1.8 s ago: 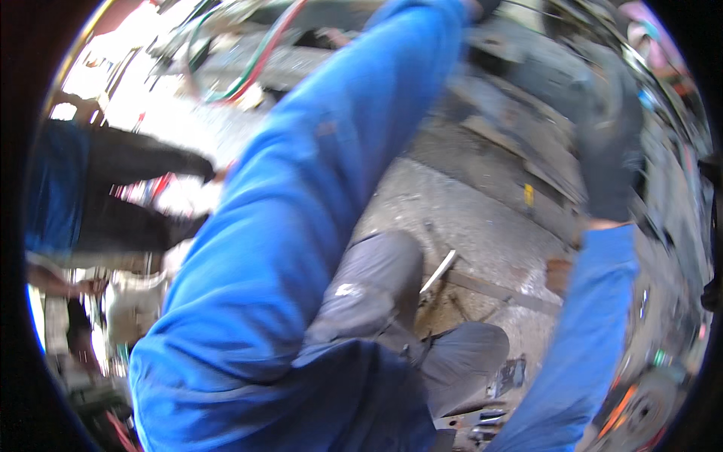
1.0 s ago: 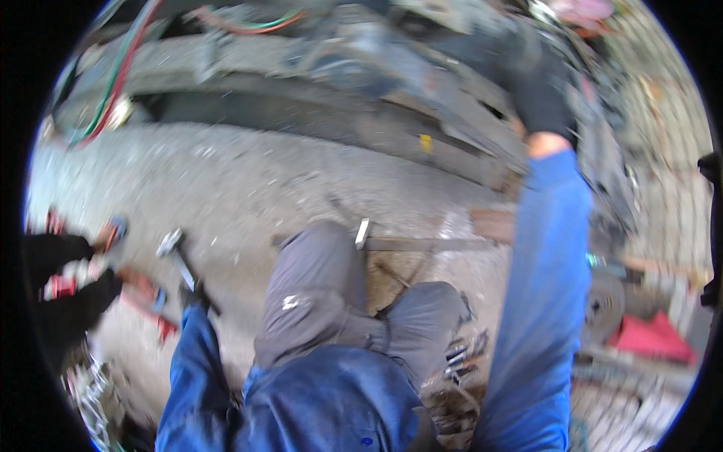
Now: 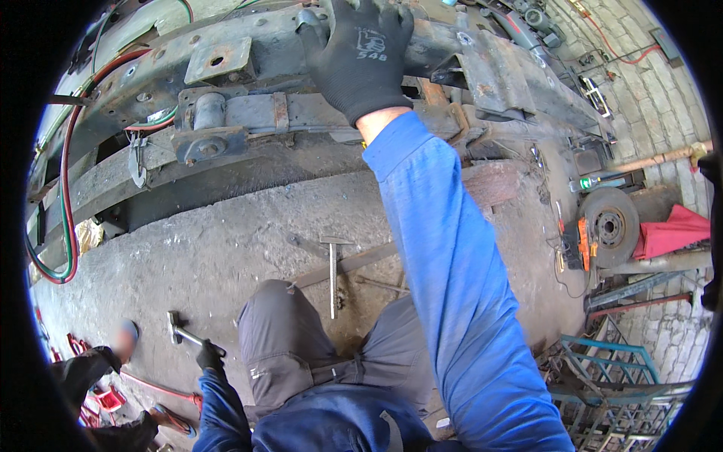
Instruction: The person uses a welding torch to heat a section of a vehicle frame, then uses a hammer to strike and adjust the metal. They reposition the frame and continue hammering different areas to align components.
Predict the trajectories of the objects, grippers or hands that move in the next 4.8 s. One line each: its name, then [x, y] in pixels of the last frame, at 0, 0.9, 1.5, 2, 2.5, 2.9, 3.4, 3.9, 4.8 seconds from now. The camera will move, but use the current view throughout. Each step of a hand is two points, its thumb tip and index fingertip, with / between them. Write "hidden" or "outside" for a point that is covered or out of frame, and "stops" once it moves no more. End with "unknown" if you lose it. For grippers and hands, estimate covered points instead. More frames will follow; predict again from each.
short-handled sledgehammer: [189, 336] [330, 354] [560, 338] [517, 161] [242, 122] [109, 248] [424, 155] [128, 328] [328, 90]
yellow metal punch: hidden [350, 342] [140, 82] [176, 59] [184, 64] [190, 63] [196, 66] [205, 65] [185, 74]
left hand: [203, 337]/[211, 346] [345, 416]/[355, 419] [155, 73]/[163, 68] [183, 45]/[187, 48] [185, 59]/[187, 63] [187, 61]/[191, 62] [192, 66]/[194, 67] [194, 73]/[196, 72] [186, 69]/[188, 76]
right hand: [309, 26]/[337, 1] [339, 342]/[329, 356] [547, 375]/[553, 349] [561, 262]/[570, 236] [382, 220]/[390, 196] [136, 311]/[205, 289] [510, 256]/[521, 230] [244, 432]/[278, 358] [503, 207]/[490, 182]

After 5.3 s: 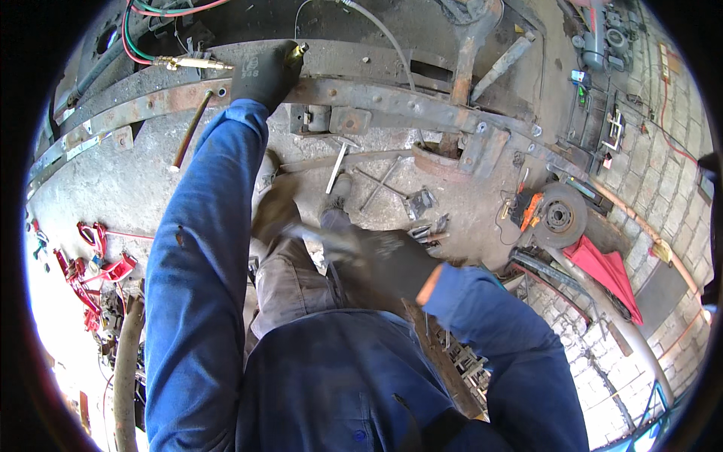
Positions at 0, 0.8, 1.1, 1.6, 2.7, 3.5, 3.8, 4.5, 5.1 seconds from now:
short-handled sledgehammer: [303, 228] [291, 255] [446, 178] [294, 258] [465, 261] [496, 196] [552, 235] [549, 245] [525, 221]
yellow metal punch: [298, 52] [298, 51] [303, 52] [296, 54] [322, 50] [338, 61] [335, 60] stops
left hand: [297, 54]/[293, 48] [299, 54]/[293, 47] [301, 54]/[296, 48] [299, 54]/[291, 49] [337, 49]/[330, 42] [360, 67]/[331, 66] [356, 65]/[330, 67] [355, 66]/[325, 60] [354, 63]/[332, 58]
right hand: [348, 262]/[354, 244] [345, 270]/[351, 253] [437, 215]/[447, 210] [354, 260]/[352, 243] [443, 283]/[438, 286] [483, 217]/[475, 219] [533, 247]/[525, 244] [532, 253]/[525, 248] [504, 233]/[500, 239]

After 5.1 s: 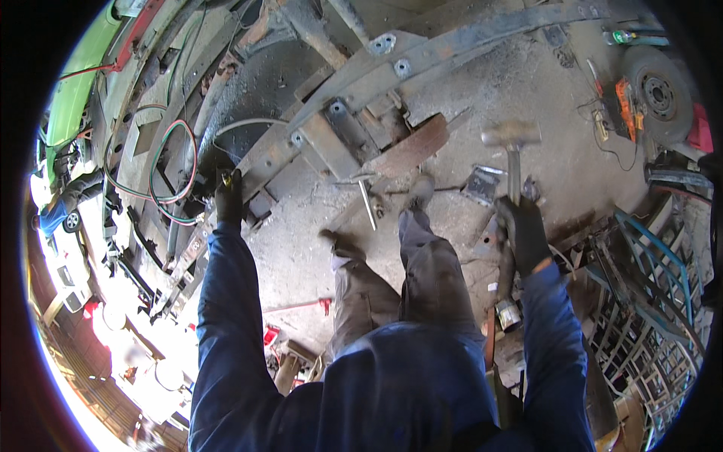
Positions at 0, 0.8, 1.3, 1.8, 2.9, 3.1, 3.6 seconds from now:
short-handled sledgehammer: [513, 162] [429, 288] [400, 264] [413, 217] stops
yellow metal punch: [227, 180] [234, 162] hidden hidden [216, 182] [205, 171] [204, 182]
left hand: [238, 172]/[235, 175] [244, 168]/[246, 157] [231, 164]/[237, 148] [233, 185]/[235, 169] [234, 182]/[225, 169] [217, 183]/[226, 164] [217, 186]/[225, 172]
right hand: [499, 200]/[499, 211] [430, 307]/[432, 311] [410, 284]/[415, 277] [424, 237]/[432, 225] [422, 211]/[433, 204] [426, 189]/[441, 183] [396, 146]/[407, 132]

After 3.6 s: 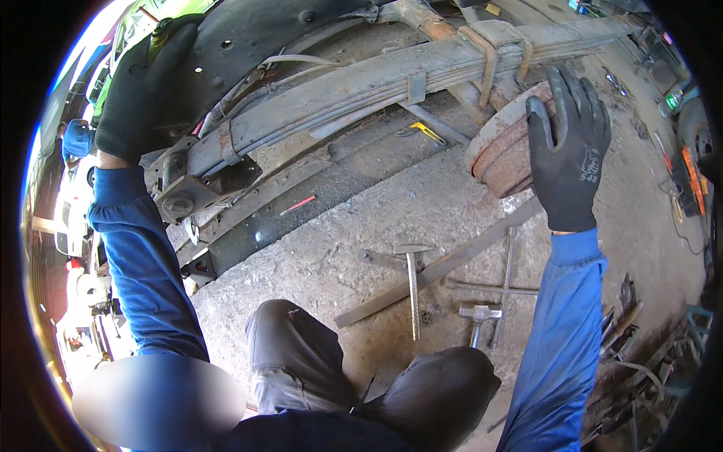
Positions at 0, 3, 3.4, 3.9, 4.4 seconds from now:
thin red chisel: [298, 205] [306, 197] [308, 199] [309, 199] [323, 181]
left hand: [174, 94]/[192, 26] [310, 198]/[305, 197] [311, 198]/[306, 197] [310, 203]/[305, 200] [326, 186]/[324, 182]

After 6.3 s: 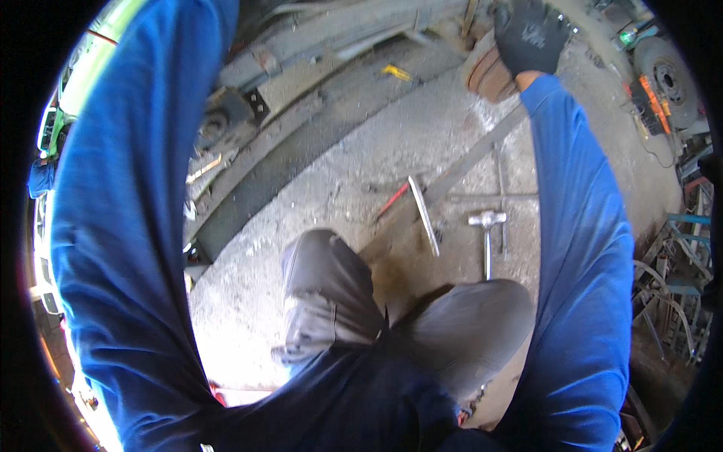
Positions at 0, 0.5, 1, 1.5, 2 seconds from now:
thin red chisel: [392, 201] [392, 201] [384, 208] [416, 196] [510, 254]
right hand: [504, 10]/outside [395, 188]/[391, 181] [402, 202]/[400, 197] [444, 200]/[444, 194] [516, 273]/[518, 271]

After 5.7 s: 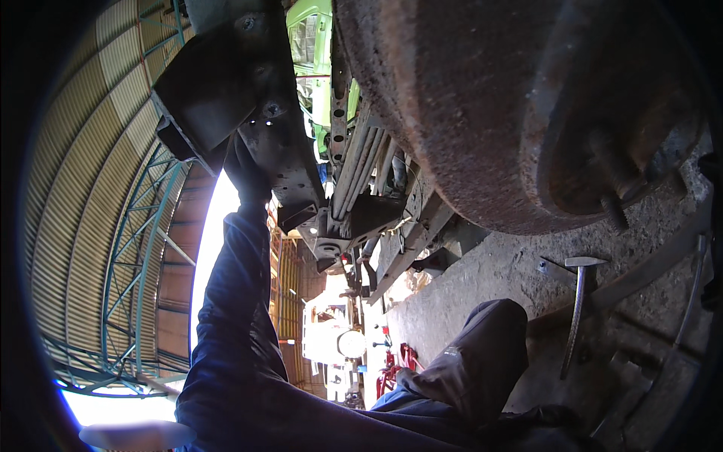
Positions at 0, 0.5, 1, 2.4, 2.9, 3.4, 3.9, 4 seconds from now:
left hand: [265, 144]/[242, 128] [252, 142]/[242, 123] [257, 129]/[262, 117] [287, 137]/[290, 127] [279, 140]/[287, 125] [281, 187]/[292, 177] [273, 191]/[290, 187] [273, 192]/[290, 188]

